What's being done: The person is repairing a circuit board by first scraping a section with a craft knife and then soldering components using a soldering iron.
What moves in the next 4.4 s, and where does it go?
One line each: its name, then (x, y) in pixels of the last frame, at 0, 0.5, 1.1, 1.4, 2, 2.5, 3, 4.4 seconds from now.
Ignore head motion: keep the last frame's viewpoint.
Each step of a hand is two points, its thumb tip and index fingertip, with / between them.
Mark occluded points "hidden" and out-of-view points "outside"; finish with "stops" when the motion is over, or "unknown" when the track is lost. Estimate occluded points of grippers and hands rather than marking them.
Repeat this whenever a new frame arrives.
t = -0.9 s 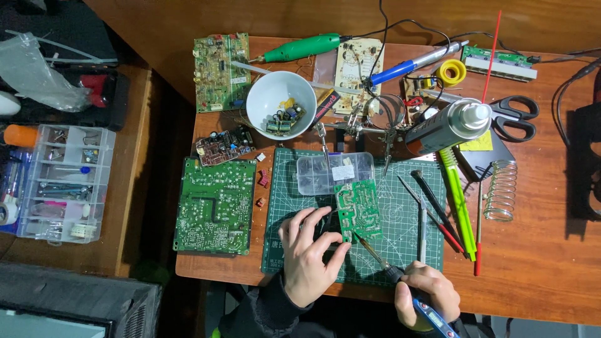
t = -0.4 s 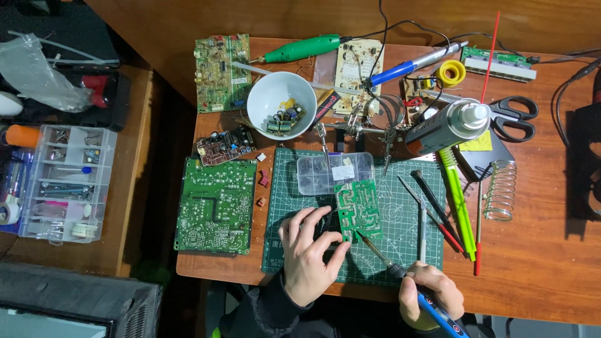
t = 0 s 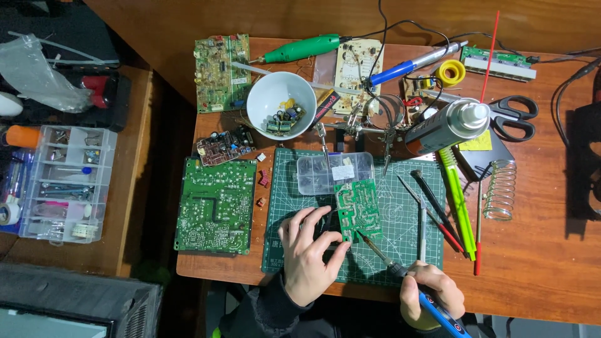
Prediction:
right hand: (408, 274)/(411, 278) (408, 273)/(412, 279) (409, 273)/(412, 278) (410, 273)/(412, 278) (408, 272)/(409, 279) (410, 273)/(411, 279) (411, 273)/(411, 279) (426, 282)/(425, 285)

